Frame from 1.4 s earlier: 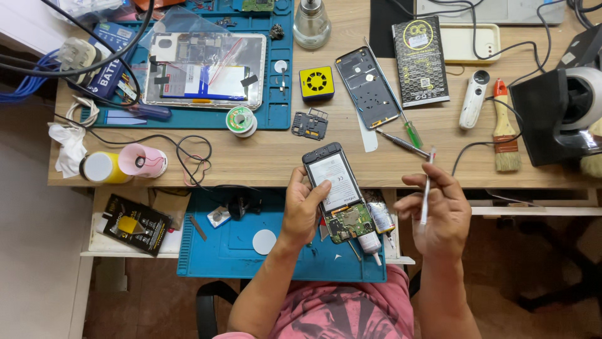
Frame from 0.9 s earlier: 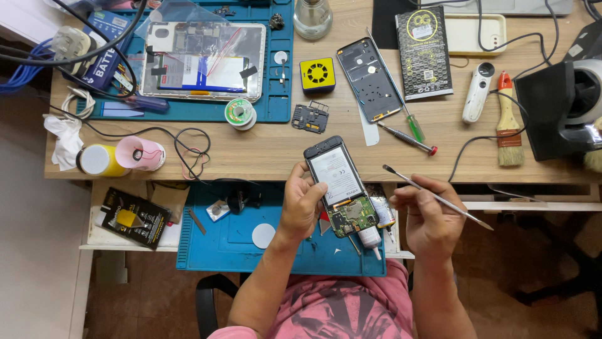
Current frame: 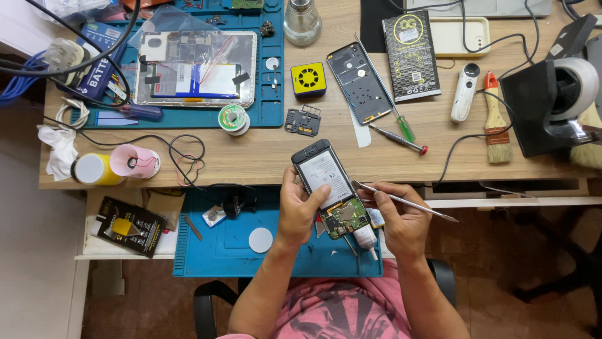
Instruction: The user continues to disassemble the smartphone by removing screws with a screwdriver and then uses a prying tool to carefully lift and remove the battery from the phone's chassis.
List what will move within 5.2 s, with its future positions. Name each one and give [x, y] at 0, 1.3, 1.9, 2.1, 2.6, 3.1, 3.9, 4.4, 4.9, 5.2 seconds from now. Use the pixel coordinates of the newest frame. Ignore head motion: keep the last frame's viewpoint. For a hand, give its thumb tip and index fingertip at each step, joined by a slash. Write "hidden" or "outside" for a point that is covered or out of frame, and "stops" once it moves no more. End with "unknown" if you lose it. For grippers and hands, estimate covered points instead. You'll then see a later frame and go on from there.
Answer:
opened smartphone chassis: [330, 189] [339, 223] [315, 180] [303, 181] [307, 185] stops
white phone battery: [325, 179] [346, 217] [326, 184] [311, 188] [316, 192] stops
metal prying tool: [405, 202] [397, 187] [383, 197] [399, 207] [385, 213] [359, 230] [356, 234] [387, 200] [371, 221] [366, 233]
left hand: [328, 185]/[313, 168] [334, 192]/[335, 204] [321, 187]/[318, 160] [291, 178]/[311, 161] [281, 179]/[314, 163] [282, 184]/[318, 167] [281, 186]/[321, 168] [286, 187]/[328, 172] [284, 183]/[325, 169] [281, 184]/[323, 168]
right hand: [377, 192]/[376, 187] [382, 186]/[372, 193] [373, 190]/[364, 194] [376, 198]/[369, 194] [355, 196]/[356, 193] [337, 206]/[340, 201] [336, 209]/[339, 204] [350, 189]/[351, 190] [344, 202]/[346, 200] [340, 208]/[343, 204]

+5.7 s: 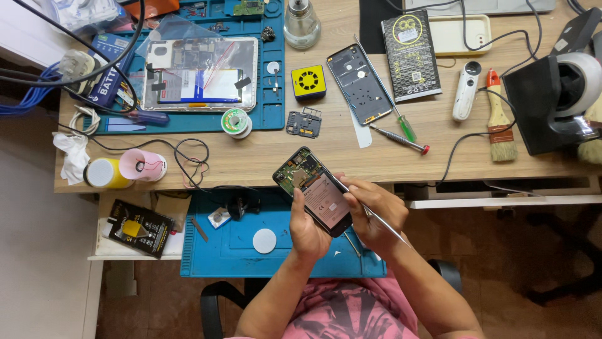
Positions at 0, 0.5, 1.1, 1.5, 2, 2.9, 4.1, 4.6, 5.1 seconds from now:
opened smartphone chassis: [314, 191] [315, 192] [319, 195] [305, 182] [301, 185] [297, 186] [306, 180] stops
white phone battery: [324, 201] [324, 202] [327, 204] [313, 189] [310, 190] [309, 191] [316, 187] stops
metal prying tool: [372, 213] [366, 210] [358, 218] [394, 222] [391, 223] [383, 202] [376, 205] [377, 231] [374, 243]
left hand: [293, 189]/[334, 173] [296, 192]/[329, 174] [302, 193]/[333, 179] [278, 179]/[311, 160] [275, 181]/[305, 162] [277, 192]/[305, 165] [285, 174]/[317, 161] [280, 175]/[313, 159] [276, 175]/[312, 159]
right hand: [343, 195]/[345, 190] [341, 195]/[344, 188] [338, 200]/[339, 196] [365, 204]/[366, 202] [359, 204]/[362, 205] [349, 191]/[348, 195] [345, 201]/[346, 208] [343, 217]/[344, 215] [345, 228]/[348, 223]

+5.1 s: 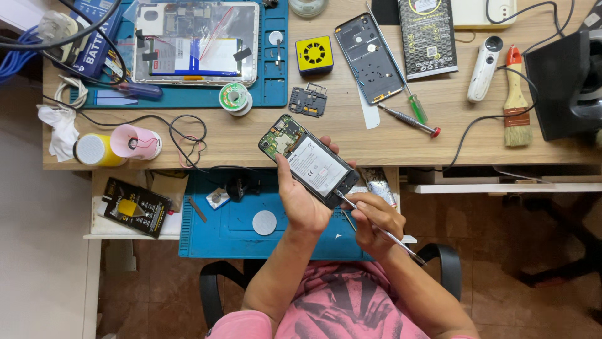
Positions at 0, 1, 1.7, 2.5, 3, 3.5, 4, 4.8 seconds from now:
opened smartphone chassis: [309, 161] [300, 161] [299, 161] [304, 161] [312, 159] [312, 174] [332, 205] [324, 199]
white phone battery: [318, 167] [311, 167] [312, 168] [313, 166] [320, 162] [322, 174] [333, 204] [325, 194]
metal prying tool: [380, 228] [382, 223] [385, 208] [382, 199] [393, 182] [399, 151] [370, 128] [423, 142]
left hand: [278, 154]/[317, 138] [269, 162]/[306, 139] [269, 166]/[304, 137] [267, 162]/[311, 136] [281, 154]/[315, 135] [234, 183]/[276, 147] [342, 240]/[348, 179] [336, 213]/[328, 172]
right hand: [350, 212]/[354, 206] [349, 203]/[350, 202] [362, 197]/[358, 194] [365, 190]/[362, 193] [376, 176]/[371, 179] [380, 154]/[375, 157] [351, 159]/[353, 161] [378, 146]/[378, 147]

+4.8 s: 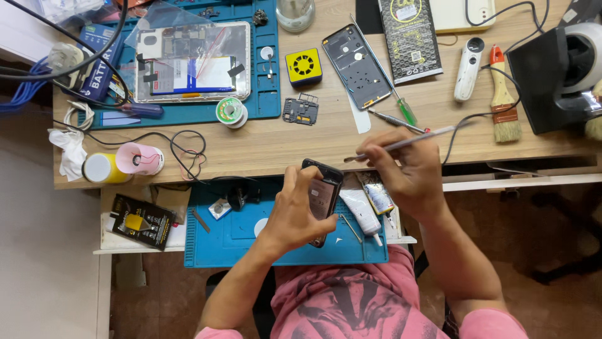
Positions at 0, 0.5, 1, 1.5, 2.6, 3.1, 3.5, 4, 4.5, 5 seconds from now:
opened smartphone chassis: [319, 202] [320, 193] [318, 192] [320, 195] [316, 188] [316, 189] [317, 191] [319, 191] [315, 183] [315, 185]
white phone battery: [320, 198] [323, 189] [321, 188] [318, 190] [311, 183] [308, 184] [307, 185] [311, 185] [302, 181] [301, 180]
metal prying tool: [406, 142] [389, 209] [389, 172] [379, 157] [377, 179] [375, 167] [374, 169] [379, 180] [390, 203] [369, 217]
left hand: [332, 216]/[321, 176] [340, 198]/[318, 168] [341, 199]/[316, 166] [344, 201]/[318, 166] [337, 192]/[309, 161] [334, 195]/[307, 160] [329, 198]/[308, 162] [331, 197]/[309, 163] [326, 189]/[296, 162] [322, 190]/[294, 161]
right hand: [364, 148]/[364, 149] [356, 187]/[359, 185] [362, 165]/[359, 172] [361, 156]/[362, 163] [350, 172]/[347, 180] [351, 164]/[352, 174] [346, 167]/[346, 177] [351, 173]/[351, 179] [358, 193]/[364, 195] [335, 202]/[343, 205]

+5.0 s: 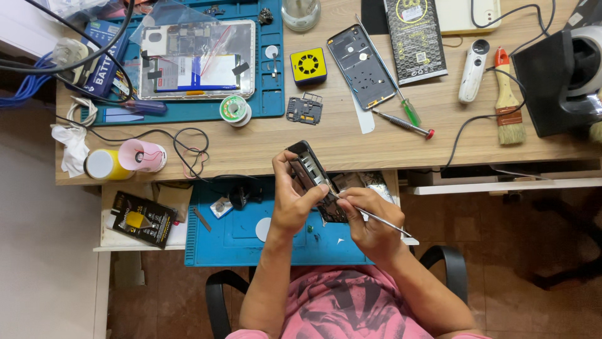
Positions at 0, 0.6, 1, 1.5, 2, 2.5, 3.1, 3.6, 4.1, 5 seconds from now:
opened smartphone chassis: [318, 183] [328, 193] [324, 187] [321, 147] stops
white phone battery: [304, 177] [320, 187] [314, 180] [323, 147] [336, 142] [334, 140] [334, 140] [334, 140] [334, 140] [336, 145]
metal prying tool: [373, 216] [378, 189] [451, 158] [416, 163] [421, 168] [421, 175] [441, 175] [433, 172] [425, 170] [361, 124]
left hand: [325, 188]/[297, 159] [342, 201]/[318, 162] [335, 192]/[313, 158] [317, 171]/[329, 130] [324, 162]/[346, 124] [359, 165]/[368, 160] [311, 180]/[310, 197] [299, 210]/[284, 217] [328, 163]/[316, 140] [328, 160]/[320, 130]
right hand: [338, 200]/[346, 203] [344, 177]/[350, 177] [400, 142]/[408, 143] [392, 158]/[402, 153] [391, 161]/[400, 158] [381, 166]/[390, 165] [407, 170]/[413, 171] [404, 167]/[411, 168] [394, 164]/[401, 167] [350, 148]/[359, 126]

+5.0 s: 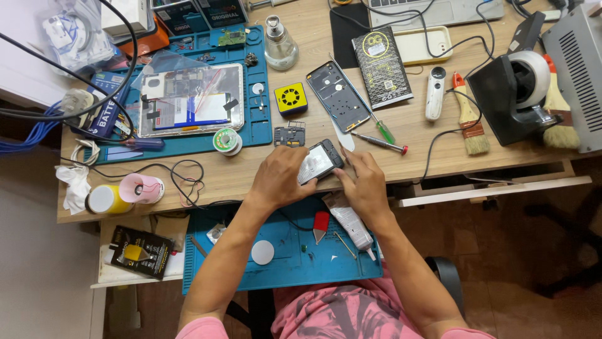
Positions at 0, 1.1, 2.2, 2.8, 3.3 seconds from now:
white phone battery: [315, 164] [310, 158] [291, 144] [326, 219] [363, 184]
metal prying tool: [342, 146] [335, 156] [342, 158] [379, 193] [426, 181]
left hand: [316, 181]/[306, 154] [307, 167]/[305, 144] [276, 129]/[289, 132] [328, 213]/[334, 205] [309, 186]/[317, 200]
right hand: [335, 169]/[341, 148] [332, 174]/[338, 162] [332, 176]/[336, 159] [354, 201]/[343, 196] [395, 184]/[391, 176]

